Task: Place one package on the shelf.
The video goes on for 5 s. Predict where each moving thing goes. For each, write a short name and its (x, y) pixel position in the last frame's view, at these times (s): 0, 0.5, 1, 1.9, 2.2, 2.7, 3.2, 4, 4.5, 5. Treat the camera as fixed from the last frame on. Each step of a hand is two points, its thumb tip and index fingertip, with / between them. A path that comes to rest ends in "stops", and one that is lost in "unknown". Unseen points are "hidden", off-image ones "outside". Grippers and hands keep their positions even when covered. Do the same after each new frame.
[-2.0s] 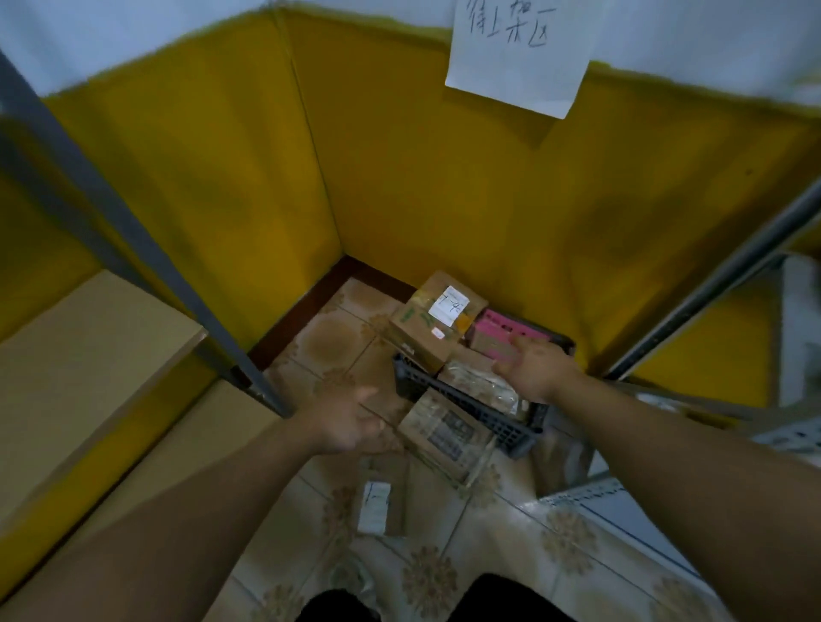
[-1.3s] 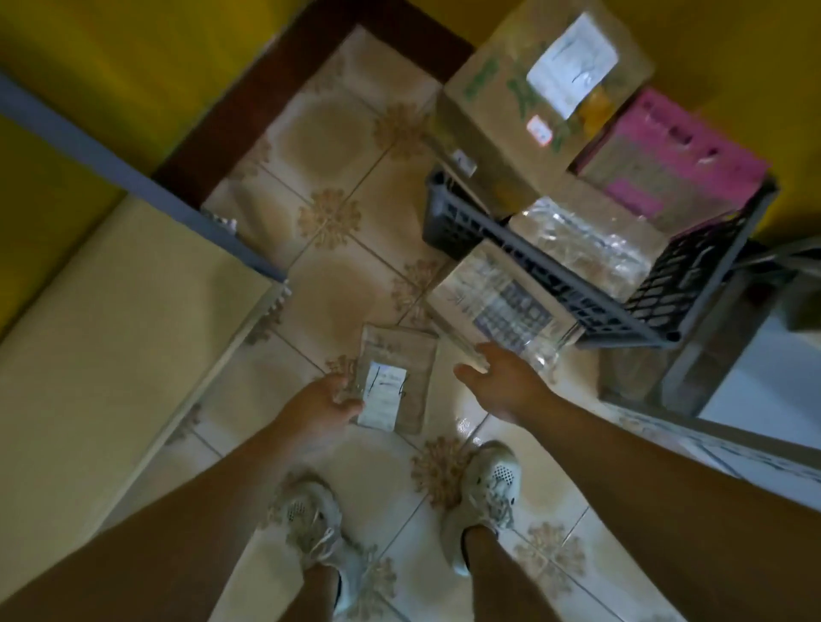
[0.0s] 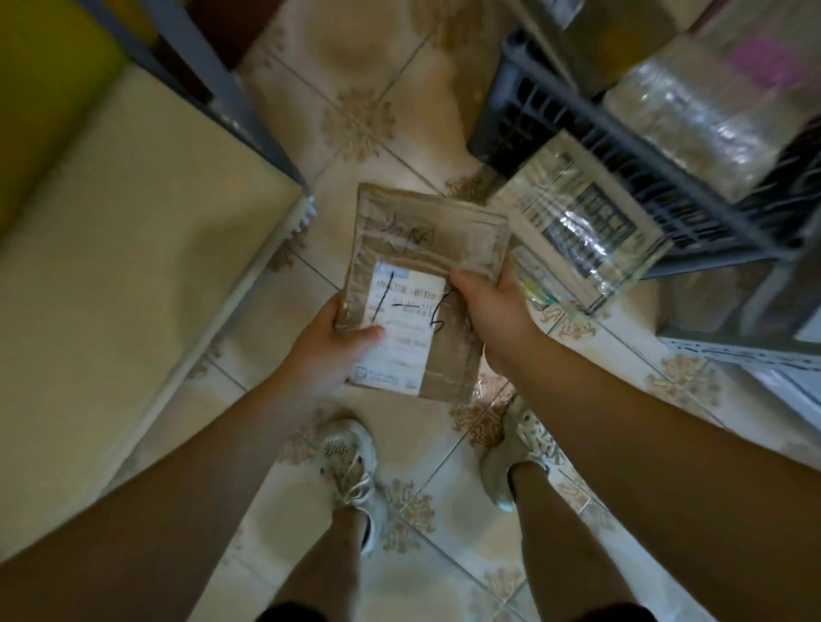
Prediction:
taped brown parcel with white label marked 1-5: (421, 292) hidden hidden hidden hidden hidden outside outside outside outside

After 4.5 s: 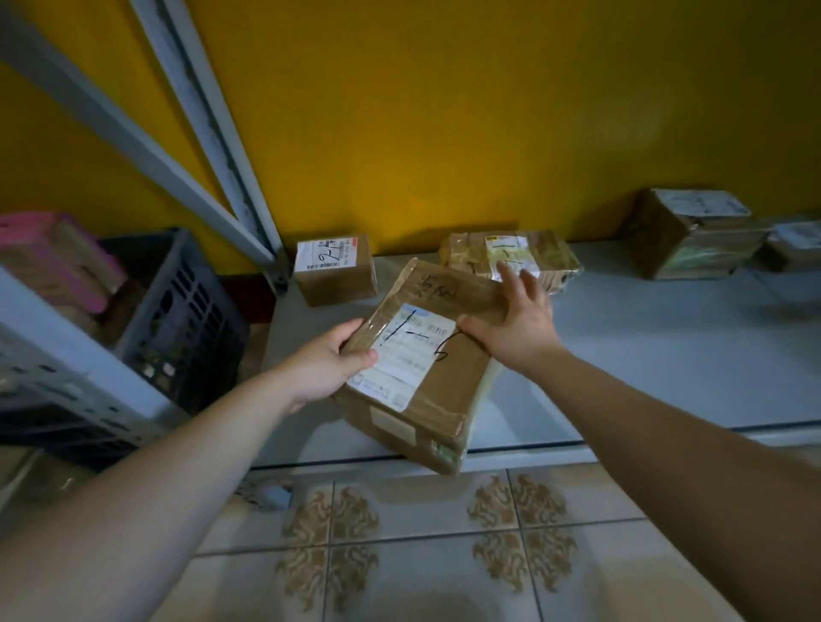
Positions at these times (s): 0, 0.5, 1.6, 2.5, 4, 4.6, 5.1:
taped brown parcel with white label marked 1-5: (423, 362) (367, 341) (339, 353) (370, 357) stops
left hand: (376, 352)/(375, 321) (373, 344)/(348, 306) (363, 340)/(329, 303) unknown
right hand: (457, 316)/(498, 264) (422, 332)/(444, 303) (454, 397)/(477, 355) unknown

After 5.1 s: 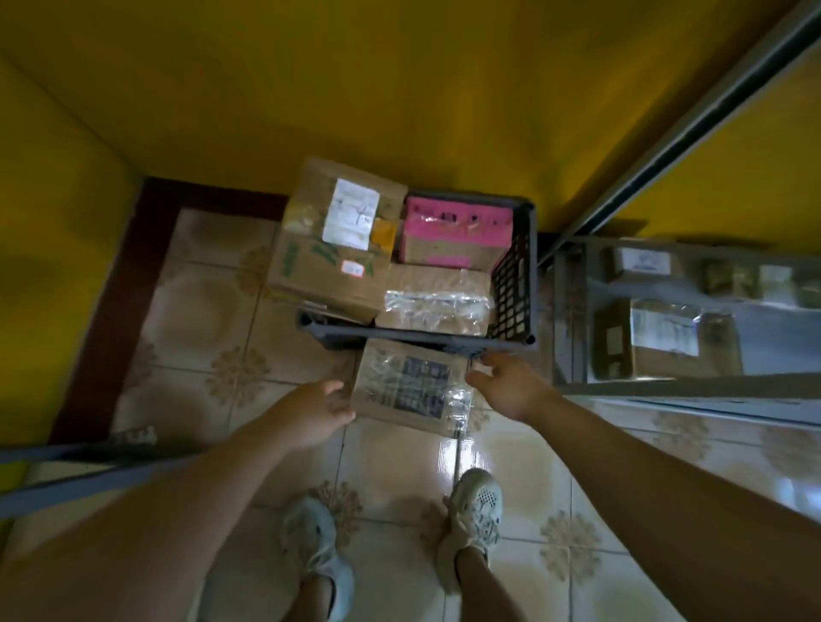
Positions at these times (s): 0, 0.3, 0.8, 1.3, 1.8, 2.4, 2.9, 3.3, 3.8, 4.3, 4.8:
printed cardboard box marked 1-7: (412, 386) (411, 387) (410, 389) (411, 372) (575, 283) hidden hidden hidden hidden hidden hidden
left hand: (358, 406)/(342, 376) (373, 396)/(351, 369) (369, 397)/(352, 365) (322, 389)/(296, 323) unknown
right hand: (462, 370)/(480, 356) (458, 370)/(477, 355) (442, 371)/(474, 347) (473, 385)/(533, 344) unknown

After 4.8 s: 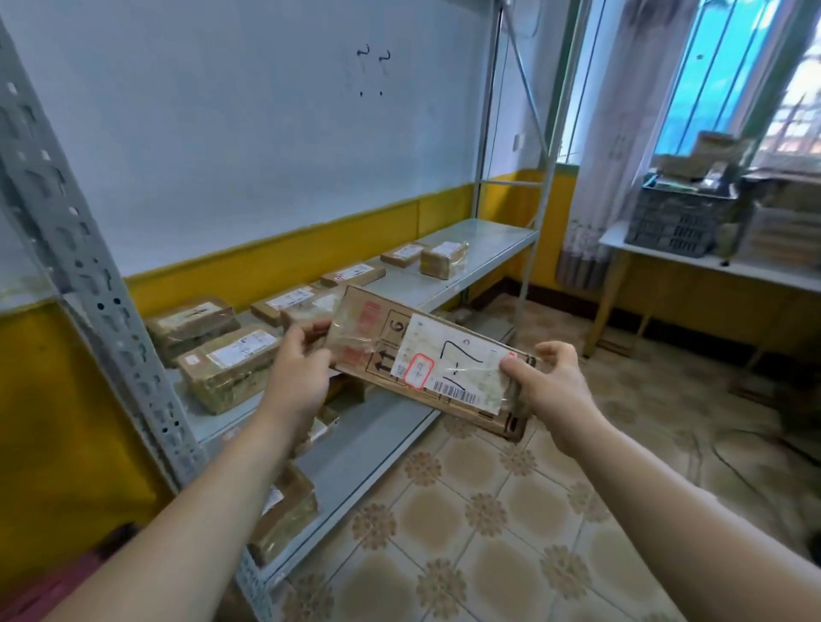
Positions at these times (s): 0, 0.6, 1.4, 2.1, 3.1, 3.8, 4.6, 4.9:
printed cardboard box marked 1-7: (427, 363) (558, 304) (580, 250) (584, 259) (507, 293) (476, 335) stops
left hand: (331, 353)/(335, 325) (516, 272)/(507, 249) (558, 222)/(545, 209) (562, 248)/(543, 239) (500, 299)/(484, 299) (470, 338)/(457, 339) (470, 332)/(455, 329) (471, 332)/(456, 329)
right hand: (502, 352)/(531, 348) (606, 309)/(618, 295) (597, 262)/(604, 256) (605, 257)/(604, 256) (514, 281)/(508, 281) (480, 326)/(475, 320) stops

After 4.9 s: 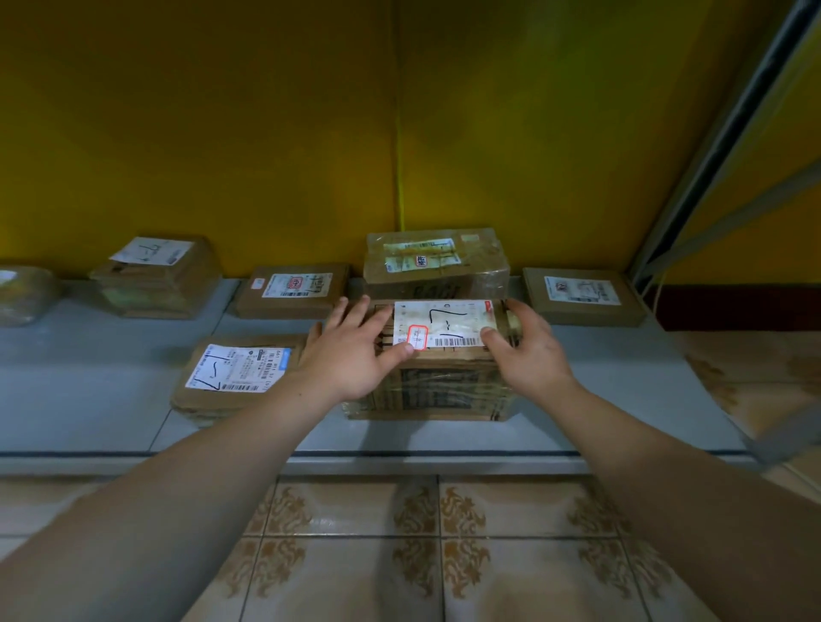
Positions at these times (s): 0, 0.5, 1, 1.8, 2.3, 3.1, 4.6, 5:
printed cardboard box marked 1-7: (431, 357) (412, 332) stops
left hand: (411, 342)/(389, 299) (240, 297)/(258, 211) unknown
right hand: (486, 325)/(504, 296) (464, 192)/(503, 190) unknown

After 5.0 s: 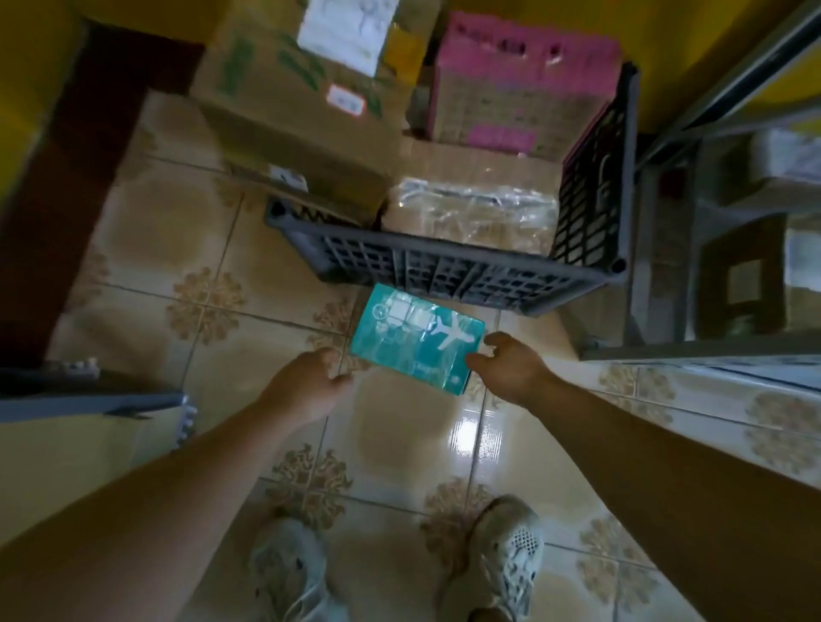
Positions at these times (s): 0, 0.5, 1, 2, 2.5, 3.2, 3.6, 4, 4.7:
teal box with airplane graphic: (417, 337) (419, 342) (398, 390) hidden hidden hidden hidden hidden hidden
left hand: (352, 373)/(338, 351) (384, 347)/(378, 333) (295, 415)/(308, 332) unknown
right hand: (466, 353)/(483, 338) (453, 332)/(482, 324) (480, 396)/(534, 376) unknown

